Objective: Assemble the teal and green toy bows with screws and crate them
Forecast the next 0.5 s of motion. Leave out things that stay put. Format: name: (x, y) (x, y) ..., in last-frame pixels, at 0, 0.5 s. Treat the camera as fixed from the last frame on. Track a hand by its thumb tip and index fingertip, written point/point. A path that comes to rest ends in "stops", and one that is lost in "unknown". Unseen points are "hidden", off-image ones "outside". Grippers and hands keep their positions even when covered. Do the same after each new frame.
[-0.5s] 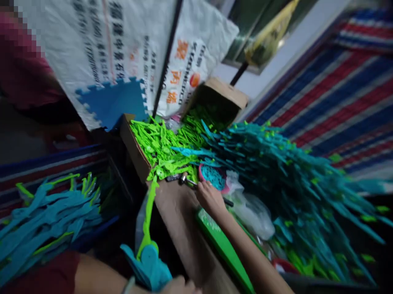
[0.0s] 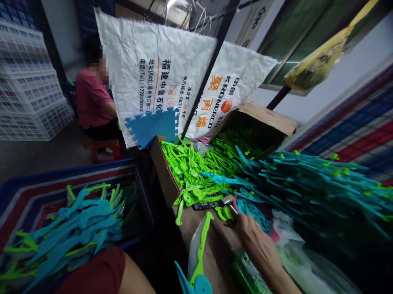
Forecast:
small hammer with black handle: (234, 211) outside
right hand: (239, 220)/(235, 224) outside

